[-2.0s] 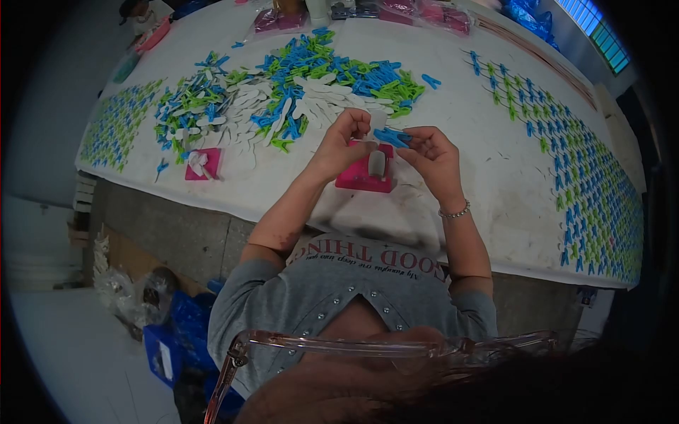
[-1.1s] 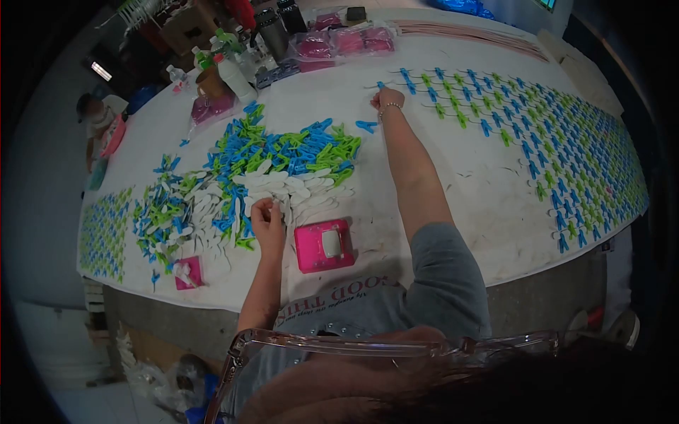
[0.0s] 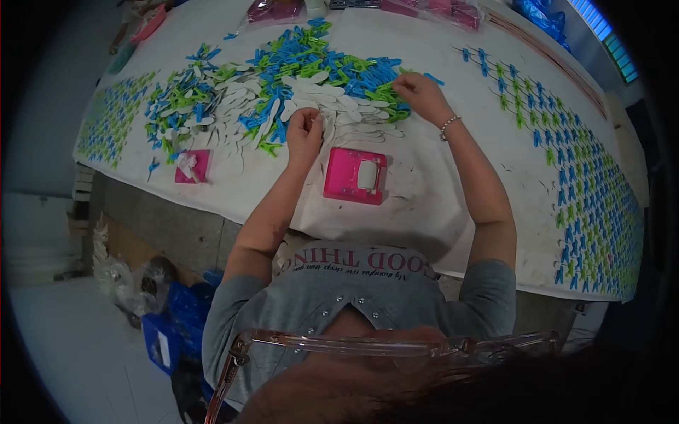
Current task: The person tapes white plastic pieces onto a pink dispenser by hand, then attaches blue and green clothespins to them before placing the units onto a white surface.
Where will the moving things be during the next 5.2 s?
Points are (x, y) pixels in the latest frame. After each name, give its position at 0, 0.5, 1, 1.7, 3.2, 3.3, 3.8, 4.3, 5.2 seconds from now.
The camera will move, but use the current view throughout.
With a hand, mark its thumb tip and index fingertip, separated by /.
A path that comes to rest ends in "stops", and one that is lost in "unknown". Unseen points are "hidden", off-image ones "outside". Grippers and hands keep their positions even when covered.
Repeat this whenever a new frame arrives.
flat white plastic piece: hidden (372, 109) (369, 133) (355, 174) (357, 171) (353, 170) (366, 179) (377, 178) (326, 153)
left hand: (320, 119)/(317, 114) (313, 121)/(311, 115) (348, 126)/(346, 112) (347, 154)/(350, 147) (353, 169)/(352, 155) (351, 169)/(353, 152) (351, 177)/(351, 165) (367, 180)/(368, 169) (329, 166)/(322, 147)
right hand: (401, 80)/(401, 80) (380, 102)/(383, 100) (391, 136)/(395, 134) (370, 171)/(368, 162) (367, 175)/(365, 153) (366, 175)/(362, 154) (382, 180)/(377, 163) (398, 178)/(390, 158) (441, 96)/(448, 90)

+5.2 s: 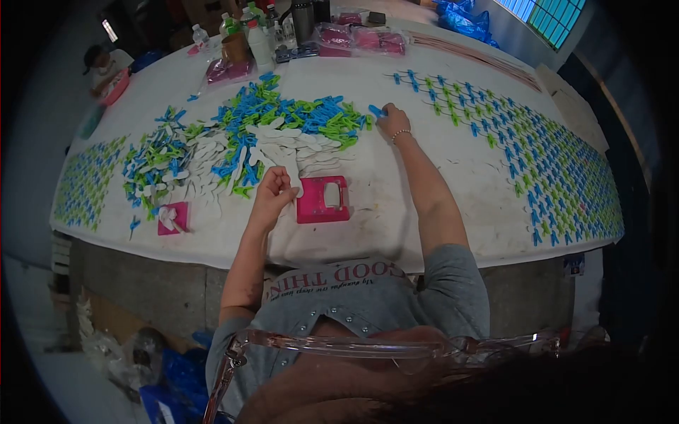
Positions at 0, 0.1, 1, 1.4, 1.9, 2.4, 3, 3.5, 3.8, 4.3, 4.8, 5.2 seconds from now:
blue clothespin: (377, 111) (380, 115) (339, 166) (374, 82) (373, 69) stops
flat white plastic piece: (293, 176) (297, 172) (321, 170) (365, 88) (367, 69) stops
left hand: (298, 190)/(288, 174) (300, 184)/(293, 168) (326, 178)/(318, 158) (284, 154)/(279, 149) (285, 154)/(282, 152) (285, 153)/(283, 151) (286, 153)/(284, 152) (286, 153)/(283, 152) (285, 153)/(284, 152) (284, 154)/(282, 152) (283, 158)/(280, 153) (273, 157)/(271, 151)
right hand: (381, 118)/(385, 112) (379, 120)/(384, 112) (351, 173)/(355, 157) (379, 88)/(377, 90) (375, 70)/(369, 72) (375, 68)/(372, 71) (385, 87)/(393, 86) (387, 87)/(393, 86) (386, 86)/(393, 85) (373, 100)/(377, 98) (309, 138)/(312, 133) (324, 139)/(326, 135)

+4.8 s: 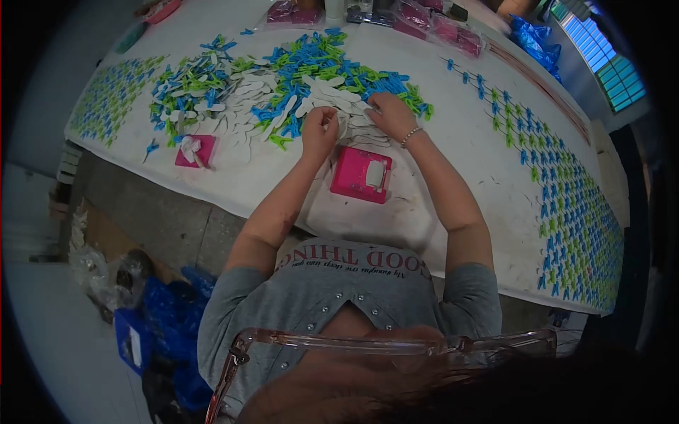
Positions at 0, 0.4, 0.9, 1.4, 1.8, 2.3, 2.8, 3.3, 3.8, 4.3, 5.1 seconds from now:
green clothespin: hidden hidden hidden hidden hidden hidden hidden hidden (431, 114) (431, 104) (384, 151)
flat white plastic piece: (364, 106) (377, 105) (376, 153) (376, 171) (387, 172) (389, 162) (369, 167) (384, 174) (381, 165) (337, 161) (365, 138)
left hand: (336, 120)/(333, 114) (327, 116)/(326, 109) (367, 139)/(367, 134) (355, 161)/(356, 157) (365, 171)/(363, 167) (376, 174)/(373, 167) (359, 166)/(363, 151) (367, 174)/(369, 163) (378, 167)/(379, 151) (347, 165)/(342, 145) (361, 159)/(360, 134)
right hand: (369, 109)/(373, 104) (384, 115)/(387, 111) (386, 163)/(386, 155) (385, 175)/(382, 167) (399, 177)/(396, 169) (384, 173)/(388, 151) (380, 175)/(380, 160) (396, 180)/(395, 165) (420, 154)/(422, 142) (433, 110)/(434, 115) (395, 165)/(405, 155)

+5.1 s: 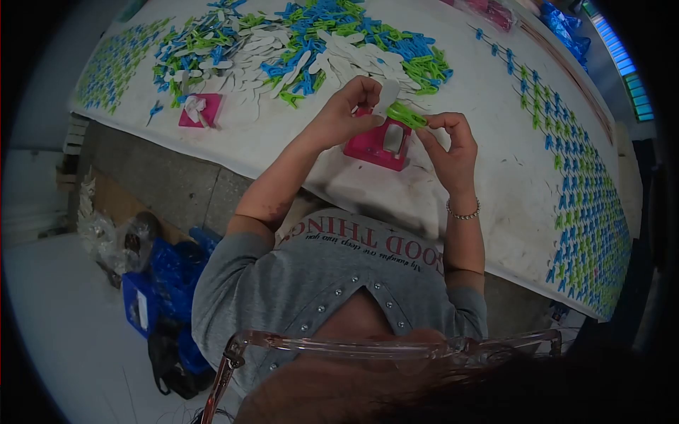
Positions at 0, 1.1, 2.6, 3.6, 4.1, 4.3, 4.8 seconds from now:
green clothespin: (406, 116) (513, 80) stops
flat white plastic piece: (386, 100) (505, 75) stops
flat white plastic piece: hidden hidden (413, 59) (398, 138) (411, 133) (412, 125) (388, 129)
left hand: (381, 122)/(381, 94) (354, 81)/(351, 77) (359, 72)/(357, 60) (371, 125)/(372, 120) (388, 135)/(387, 130) (395, 135)/(392, 130) (379, 128)/(384, 112)
right hand: (418, 132)/(431, 123) (512, 82)/(508, 81) (413, 76)/(416, 78) (403, 143)/(403, 134) (422, 135)/(422, 122) (412, 129)/(419, 108) (397, 139)/(398, 122)

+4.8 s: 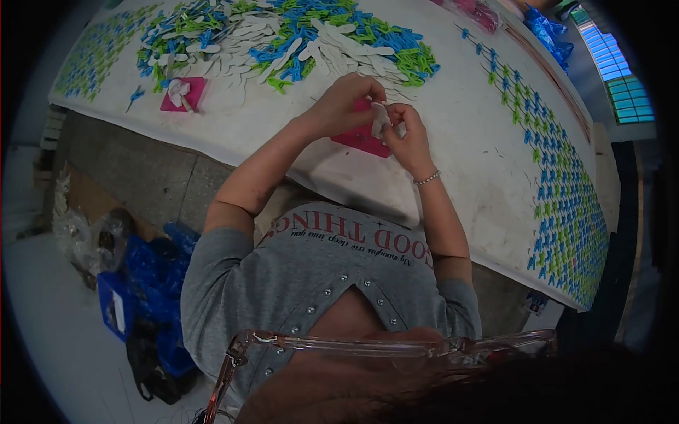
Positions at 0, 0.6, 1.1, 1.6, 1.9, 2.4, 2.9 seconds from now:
green clothespin: hidden hidden (417, 82) (431, 94) (411, 119) (393, 112) (470, 59)
flat white plastic piece: (381, 116) (398, 124) (377, 103) (363, 98) (379, 99) (382, 96) (461, 52)
left hand: (373, 113)/(379, 97) (380, 126)/(383, 114) (375, 113)/(376, 94) (361, 112)/(361, 89) (375, 118)/(376, 92) (374, 119)/(375, 95) (352, 75)/(351, 72)
right hand: (388, 126)/(390, 109) (412, 131)/(413, 114) (423, 98)/(426, 89) (438, 108)/(442, 106) (423, 137)/(432, 131) (406, 127)/(414, 119) (468, 61)/(465, 62)

